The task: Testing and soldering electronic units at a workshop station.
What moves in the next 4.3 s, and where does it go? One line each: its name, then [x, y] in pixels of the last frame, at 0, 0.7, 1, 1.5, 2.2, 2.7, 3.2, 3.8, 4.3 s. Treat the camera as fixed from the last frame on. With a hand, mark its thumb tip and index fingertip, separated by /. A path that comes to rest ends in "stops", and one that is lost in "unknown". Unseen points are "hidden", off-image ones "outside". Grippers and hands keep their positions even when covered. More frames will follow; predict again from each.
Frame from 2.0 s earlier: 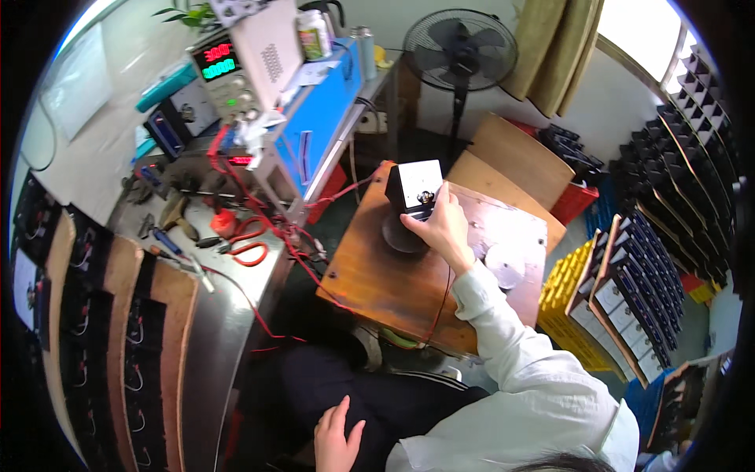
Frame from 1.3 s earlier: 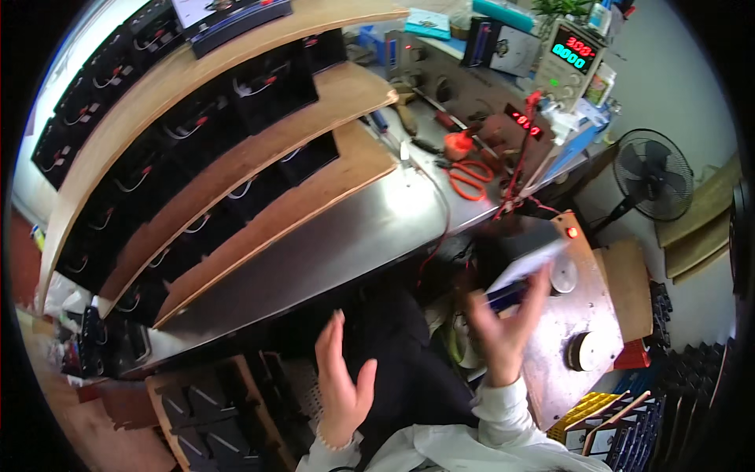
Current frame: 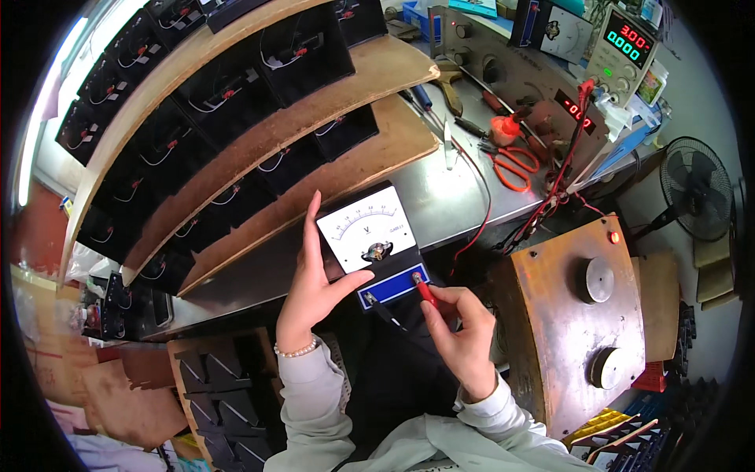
black analog voltmeter with white dial: [373, 244] [390, 246] [192, 406] [217, 462] hidden hidden hidden hidden hidden
black analog voltmeter with white dial: [242, 7] [242, 7] [242, 7] [242, 7] [242, 7] outside [383, 254] stops
red alligator clip test lead: [426, 294] [479, 308] [394, 365] [439, 344] [469, 339] [481, 353] [477, 332] [402, 328] [412, 322]
black alligator clip test lead: [385, 313] hidden hidden hidden hidden hidden [461, 320] [392, 309] [393, 315]
left hand: [370, 274]/[317, 193] [385, 274]/[337, 226] [215, 414]/[172, 424] [221, 468]/[198, 463] [78, 306]/[44, 278] [246, 8]/outside [376, 281]/[328, 220] [375, 274]/[321, 206] [370, 273]/[320, 203]
right hand: [423, 307]/[433, 293] [476, 305]/[479, 296] [402, 352]/[406, 345] [435, 327]/[442, 315] [458, 331]/[464, 322] [470, 349]/[476, 342] [457, 330]/[470, 323] [396, 318]/[405, 310] [405, 332]/[417, 326]

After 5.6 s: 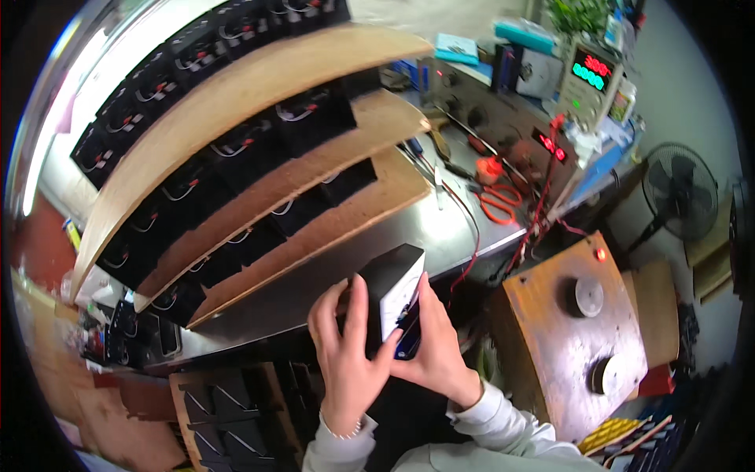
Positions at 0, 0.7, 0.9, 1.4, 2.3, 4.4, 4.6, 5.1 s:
black analog voltmeter with white dial: [395, 301] [437, 314] [435, 322] [423, 346] [441, 339] [421, 365] [431, 367] [423, 367]
red alligator clip test lead: hidden hidden hidden [437, 411] [437, 411] [511, 350] [499, 359] [493, 376]
black alligator clip test lead: hidden hidden hidden hidden hidden [492, 343] [486, 349] [480, 367]
left hand: [396, 334]/[355, 278] [440, 355]/[436, 346] [439, 371]/[433, 365] [408, 344]/[408, 342] [406, 375]/[381, 342] [414, 381]/[347, 308] [424, 389]/[375, 326] [414, 388]/[398, 338]
right hand: [382, 348]/[426, 275] [487, 312]/[425, 304] [486, 317]/[424, 310] [477, 336]/[418, 339] [478, 322]/[407, 328] [496, 341]/[496, 346] [486, 356]/[491, 362] [474, 376]/[481, 375]

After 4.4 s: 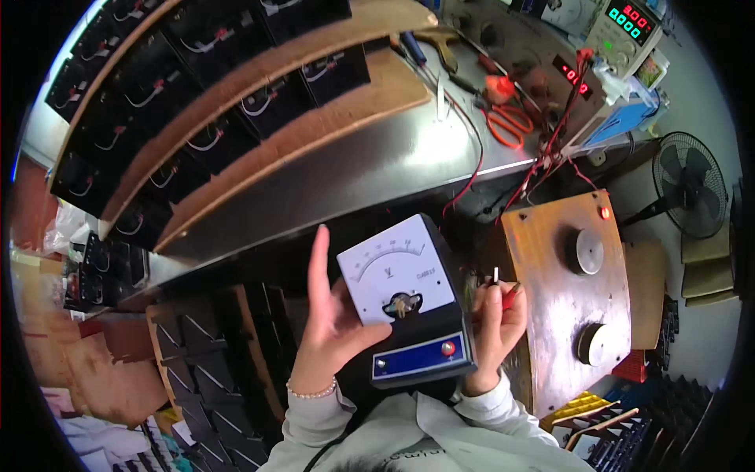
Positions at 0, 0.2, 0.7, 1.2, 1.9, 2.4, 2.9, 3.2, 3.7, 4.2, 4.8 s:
black analog voltmeter with white dial: [403, 301] [416, 305] [407, 305] [276, 268] hidden hidden hidden hidden hidden hidden hidden
black analog voltmeter with white dial: hidden hidden hidden hidden hidden hidden [104, 45] [123, 44] [133, 35] outside [364, 191]
red alligator clip test lead: [508, 297] [493, 307] [484, 325] [544, 319] [528, 337] [543, 311] [539, 309] [536, 308] [532, 306] [536, 316] [467, 316]
black alligator clip test lead: [486, 287] [479, 292] [471, 312] hidden hidden hidden hidden hidden hidden hidden [452, 306]
left hand: [394, 320]/[323, 226] [405, 331]/[355, 250] [394, 328]/[380, 268] [269, 273]/[289, 292] [338, 230]/[343, 227] unknown
right hand: [491, 285]/[491, 290] [479, 300]/[483, 308] [462, 322]/[470, 322] [534, 306]/[532, 313] [523, 328]/[524, 332] [534, 299]/[532, 305] [527, 300]/[529, 301] [525, 299]/[527, 299] [523, 294]/[526, 296] [528, 304]/[530, 312] [447, 314]/[459, 311]

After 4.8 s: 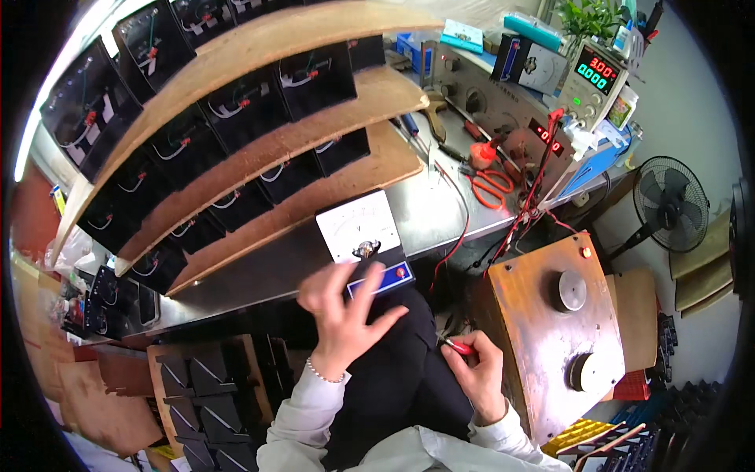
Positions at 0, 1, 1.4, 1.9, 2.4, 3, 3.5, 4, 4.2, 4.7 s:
black analog voltmeter with white dial: [365, 244] [363, 248] [363, 244] [418, 306] [604, 357] [603, 358] [607, 358] [522, 295] [369, 255] [365, 249]
red alligator clip test lead: [461, 348] [414, 289] [413, 286] hidden hidden hidden hidden hidden hidden [416, 288]
black alligator clip test lead: [447, 341] [371, 302] stops
left hand: [396, 302]/[374, 271] [358, 270]/[316, 199] [357, 268]/[316, 197] [403, 337]/[386, 275] [498, 403]/[589, 336] [521, 375]/[628, 328] [482, 349]/[492, 323] [397, 332]/[374, 295] [381, 290]/[321, 244] [365, 269]/[306, 197]
right hand: [443, 349]/[454, 345] [412, 296]/[428, 291] [408, 297]/[423, 285] [402, 348]/[469, 285] [585, 361]/[619, 371] [583, 357]/[620, 373] [586, 359]/[617, 373] [484, 320]/[558, 284] [376, 299]/[413, 215] [410, 302]/[428, 280]

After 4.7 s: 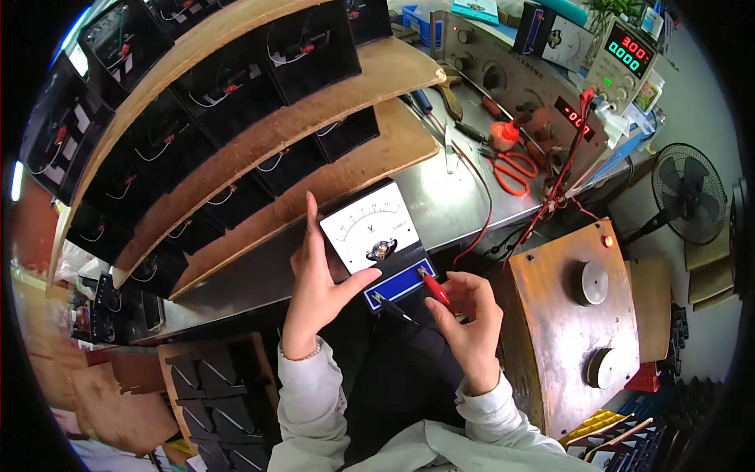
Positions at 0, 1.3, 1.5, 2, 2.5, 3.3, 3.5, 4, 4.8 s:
black analog voltmeter with white dial: [377, 245] [169, 427] [149, 451] [211, 466] hidden hidden hidden hidden hidden
black analog voltmeter with white dial: [61, 130] [61, 130] [61, 130] [61, 130] [61, 130] [315, 215] [359, 246] [379, 251] [374, 253]
red alligator clip test lead: [434, 288] [449, 340] [469, 318] [460, 340] [433, 347] [481, 350] [472, 350] [401, 327] [431, 292]
black alligator clip test lead: [390, 308] hidden hidden hidden [415, 350] [469, 348] [455, 348] [377, 322] [382, 333]
left hand: [378, 269]/[310, 192] [181, 434]/[145, 442] outside/[137, 446] [196, 464]/[197, 459] [120, 395]/[96, 382] [328, 294]/[330, 276] [372, 309]/[374, 291] [373, 286]/[319, 208] [370, 282]/[310, 200]
right hand: [427, 303]/[447, 279] [435, 345]/[441, 339] [455, 322]/[459, 317] [447, 341]/[450, 335] [422, 352]/[429, 342] [465, 352]/[476, 346] [455, 354]/[465, 345] [390, 323]/[402, 320] [424, 300]/[436, 291]

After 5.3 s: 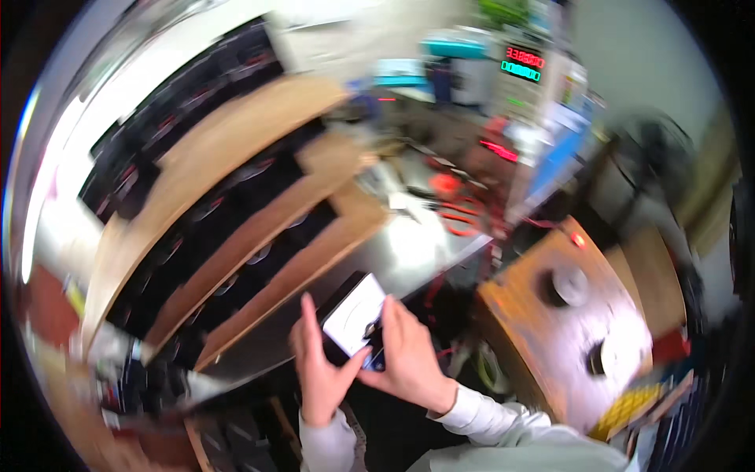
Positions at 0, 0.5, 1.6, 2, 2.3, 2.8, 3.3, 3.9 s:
black analog voltmeter with white dial: [356, 321] [620, 334] [614, 328] [630, 329] [528, 324] [355, 314] [346, 317] [351, 311]
left hand: [364, 349]/[305, 298] [431, 372]/[429, 370] [465, 422]/[470, 402] [458, 423]/[462, 400] [429, 408]/[410, 373] [343, 340]/[293, 287] [340, 340]/[285, 287] [344, 338]/[288, 280]
right hand: [362, 366]/[392, 296] [597, 350]/[638, 345] [593, 341]/[637, 340] [603, 343]/[641, 337] [495, 362]/[549, 320] [372, 361]/[387, 310] [385, 365]/[391, 324] [397, 349]/[404, 336]

